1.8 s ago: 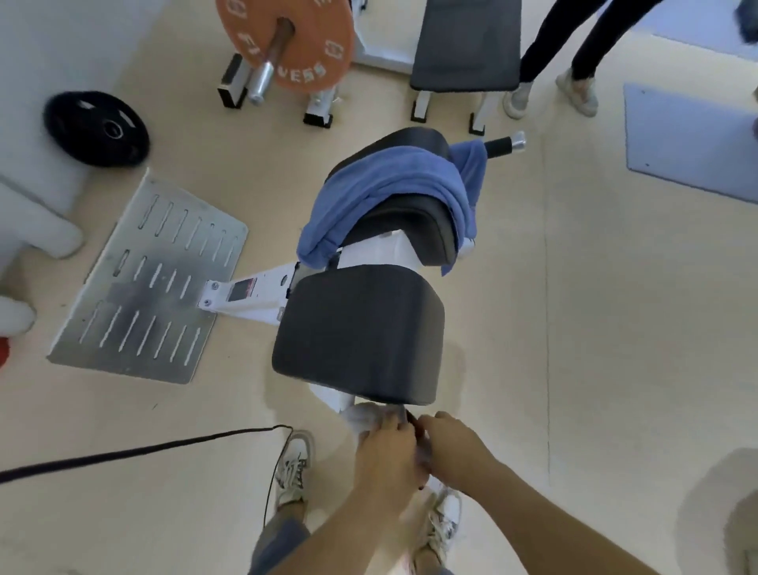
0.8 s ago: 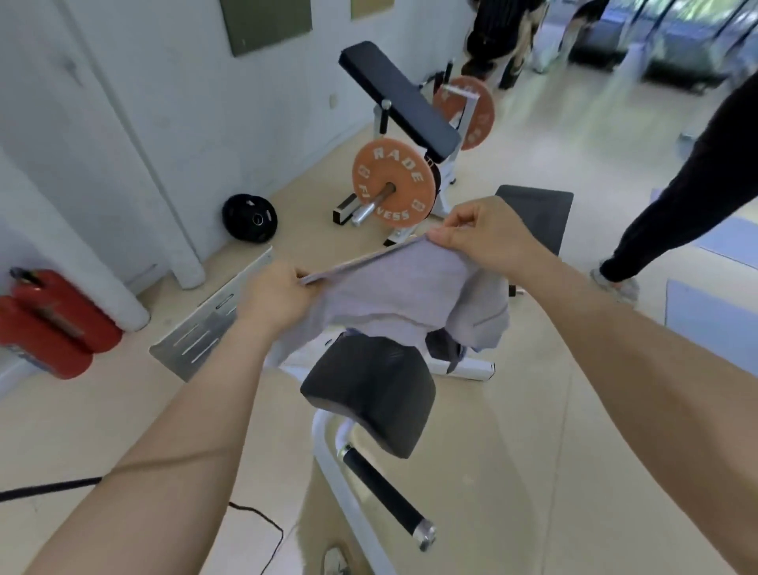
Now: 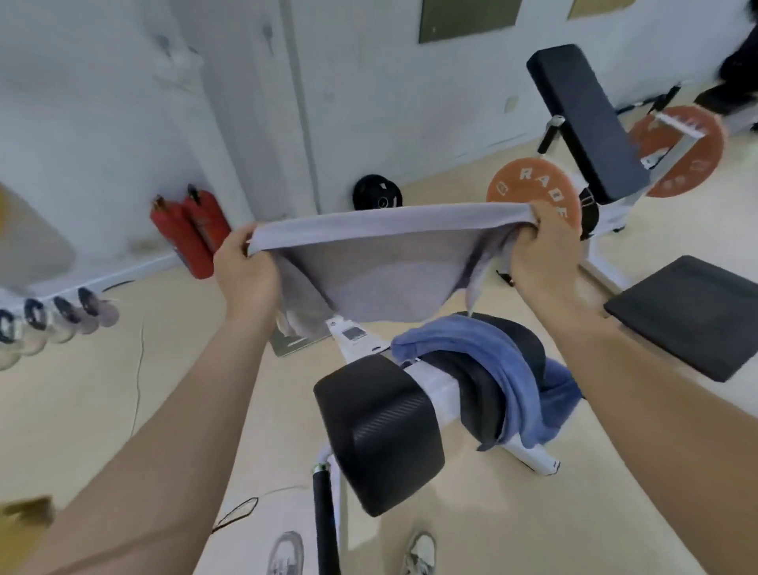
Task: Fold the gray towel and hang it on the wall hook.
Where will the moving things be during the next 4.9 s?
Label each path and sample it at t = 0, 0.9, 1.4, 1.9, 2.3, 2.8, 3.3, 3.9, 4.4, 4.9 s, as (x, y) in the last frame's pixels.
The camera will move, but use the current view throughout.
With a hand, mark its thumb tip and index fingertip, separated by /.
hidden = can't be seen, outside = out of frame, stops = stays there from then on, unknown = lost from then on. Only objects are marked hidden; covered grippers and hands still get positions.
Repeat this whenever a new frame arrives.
gray towel: (385, 261) (437, 395) (437, 383) (467, 389) (457, 354) (467, 266) (449, 278) (465, 263) (360, 284) (374, 269)
left hand: (257, 252)/(270, 224) (361, 487)/(370, 490) (335, 464)/(325, 462) (419, 329)/(432, 303) (425, 268)/(432, 267) (426, 192)/(433, 182) (417, 183)/(428, 163) (417, 197)/(424, 179) (259, 216)/(269, 207) (271, 247)/(271, 237)
right hand: (534, 224)/(517, 213) (529, 410)/(528, 399) (524, 387)/(528, 382) (449, 297)/(452, 281) (435, 270)/(421, 271) (431, 180)/(430, 175) (422, 184)/(402, 182) (423, 197)/(419, 189) (458, 251)/(451, 249) (443, 208)/(438, 207)

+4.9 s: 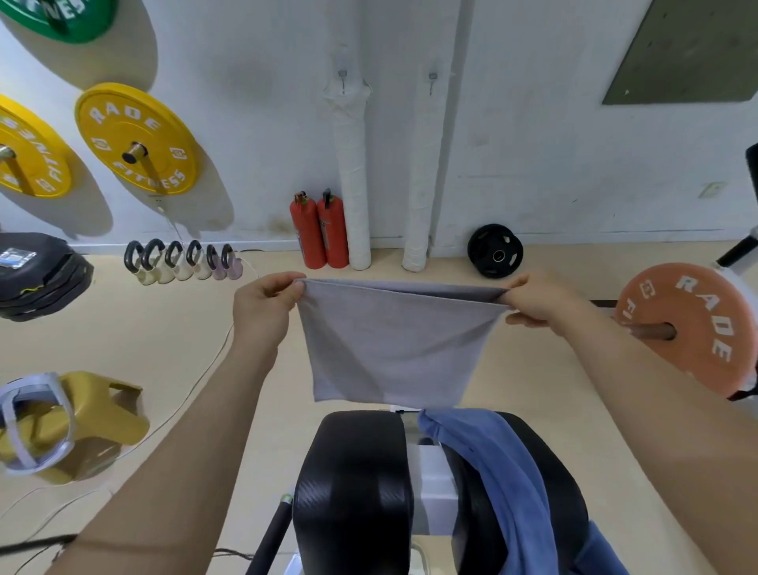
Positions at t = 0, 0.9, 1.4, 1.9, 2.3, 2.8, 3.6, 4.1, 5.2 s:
gray towel: (391, 341) (364, 491) (365, 509) (362, 491) (380, 466) (376, 471) (335, 560) (312, 565) (357, 483)
left hand: (299, 284)/(302, 275) (274, 535)/(279, 530) (287, 541)/(280, 553) (270, 505)/(268, 497) (297, 480)/(299, 458) (281, 534)/(286, 532) (334, 468)/(346, 463) (336, 470)/(337, 430) (306, 368)/(312, 361)
right hand: (502, 305)/(497, 301) (477, 548)/(479, 544) (477, 561)/(465, 563) (459, 546)/(467, 540) (467, 436)/(455, 439) (470, 447)/(470, 437) (349, 461)/(343, 441) (349, 470)/(350, 476) (435, 436)/(486, 438)

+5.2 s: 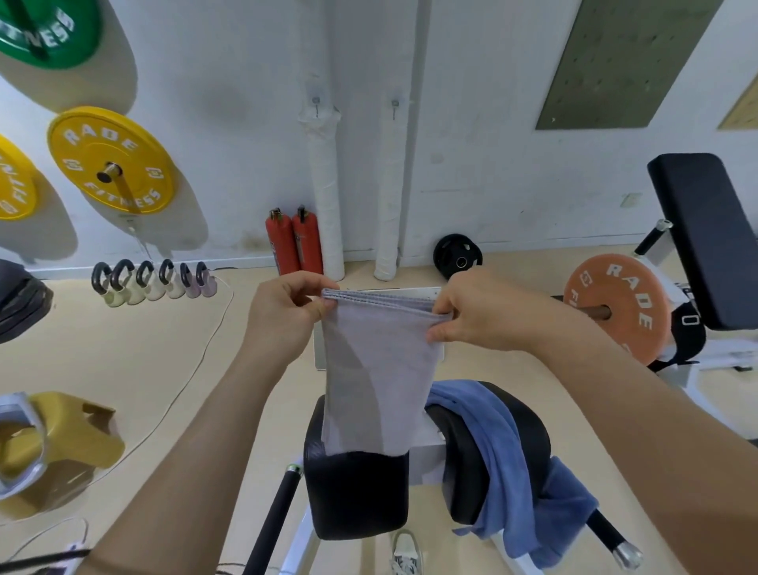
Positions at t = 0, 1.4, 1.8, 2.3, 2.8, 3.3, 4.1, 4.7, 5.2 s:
gray towel: (377, 373) (353, 457) (353, 457) (355, 472) (343, 465) (346, 449) (341, 443) (347, 426) (351, 401)
left hand: (330, 300)/(338, 288) (314, 518)/(330, 517) (316, 533)/(324, 528) (317, 556)/(327, 552) (318, 532)/(320, 531) (311, 433)/(311, 437) (306, 410)/(304, 423) (308, 407)/(314, 381) (362, 376)/(357, 374)
right hand: (431, 333)/(466, 328) (420, 524)/(405, 522) (385, 477)/(382, 490) (390, 511)/(394, 500) (380, 547)/(370, 549) (369, 426)/(374, 433) (361, 395)/(370, 402) (350, 400)/(365, 389) (352, 389)/(361, 372)

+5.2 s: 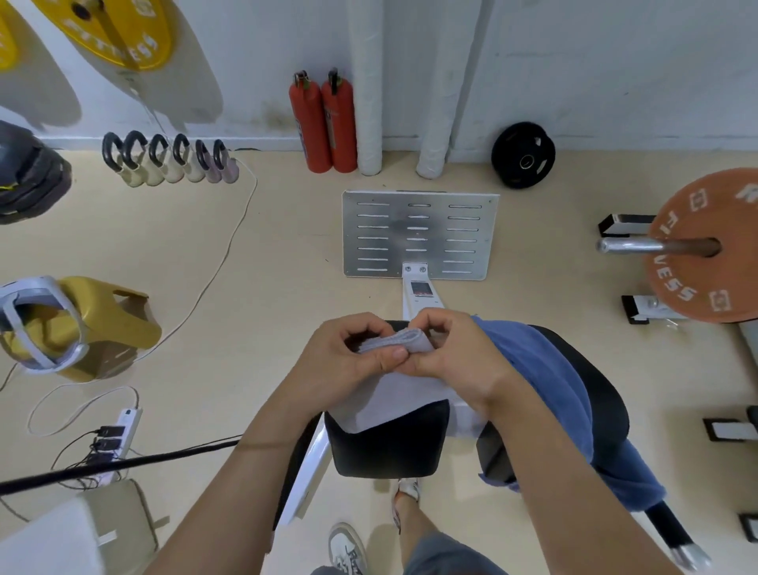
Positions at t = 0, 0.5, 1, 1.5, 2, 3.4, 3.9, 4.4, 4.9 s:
gray towel: (388, 385) (400, 334) (388, 322) (399, 321) (351, 279) outside outside outside outside
left hand: (406, 352)/(399, 346) (390, 264)/(399, 254) (375, 257)/(394, 200) (390, 249)/(385, 203) (252, 269)/(258, 257) unknown
right hand: (390, 366)/(406, 347) (428, 264)/(411, 253) (406, 246)/(405, 226) (420, 240)/(443, 186) (392, 193)/(344, 177) outside outside outside outside

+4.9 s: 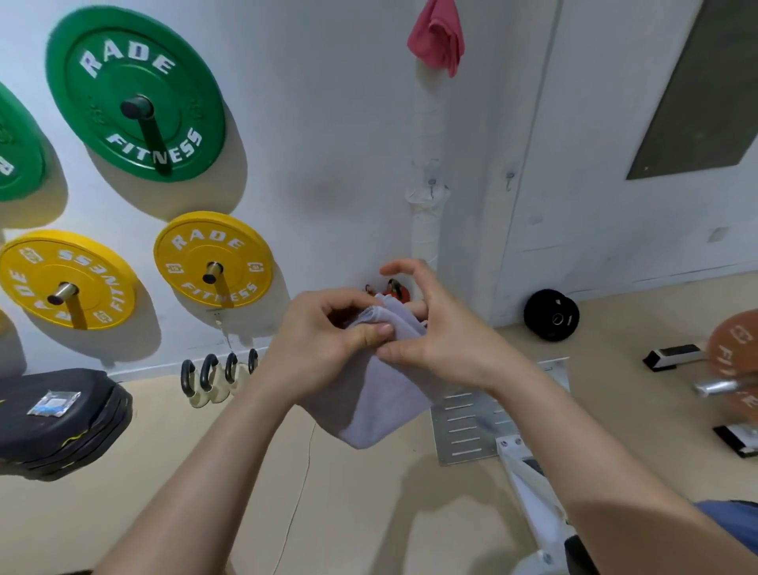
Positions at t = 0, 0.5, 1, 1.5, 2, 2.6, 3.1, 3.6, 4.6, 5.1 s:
gray towel: (373, 385) (426, 252) (436, 231) (433, 222) (436, 216) (434, 223) (439, 230) (436, 228) (431, 221) (431, 221)
left hand: (393, 325)/(395, 315) (414, 201)/(420, 183) (411, 199)/(424, 192) (431, 188)/(431, 187) (428, 188)/(430, 191) (421, 199)/(425, 198) (432, 203)/(433, 200) (431, 194)/(432, 196) (455, 240)/(464, 239) (481, 322)/(487, 325)
right hand: (378, 348)/(377, 272) (465, 246)/(471, 244) (447, 185)/(444, 188) (438, 185)/(442, 184) (442, 186)/(445, 185) (435, 191)/(435, 192) (437, 192)/(437, 199) (434, 192)/(436, 196) (479, 238)/(474, 241) (517, 350)/(511, 352)

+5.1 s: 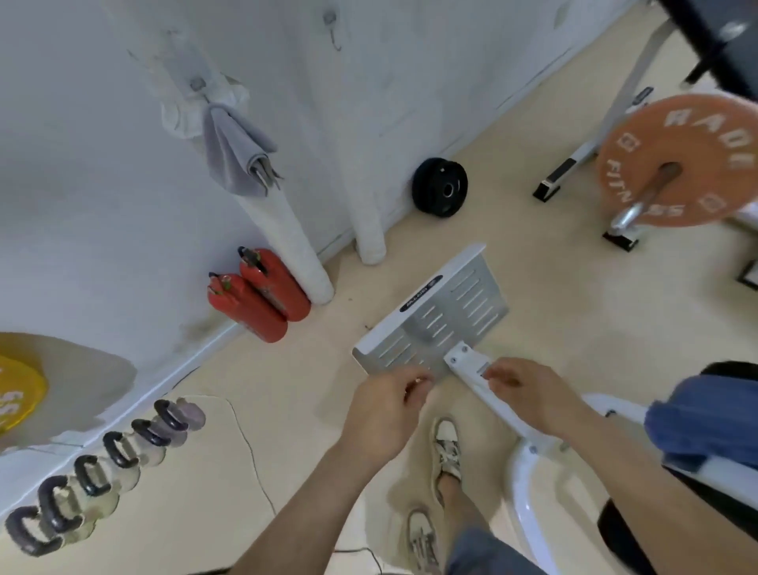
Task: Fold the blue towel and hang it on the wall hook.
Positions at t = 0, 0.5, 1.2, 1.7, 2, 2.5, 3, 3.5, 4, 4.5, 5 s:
blue towel: (705, 417) (705, 417) (705, 417) outside outside outside outside outside outside outside outside
left hand: (425, 381)/(437, 378) (550, 508)/(557, 519) outside outside outside unknown
right hand: (491, 379)/(481, 382) (669, 531)/(650, 510) outside outside outside unknown

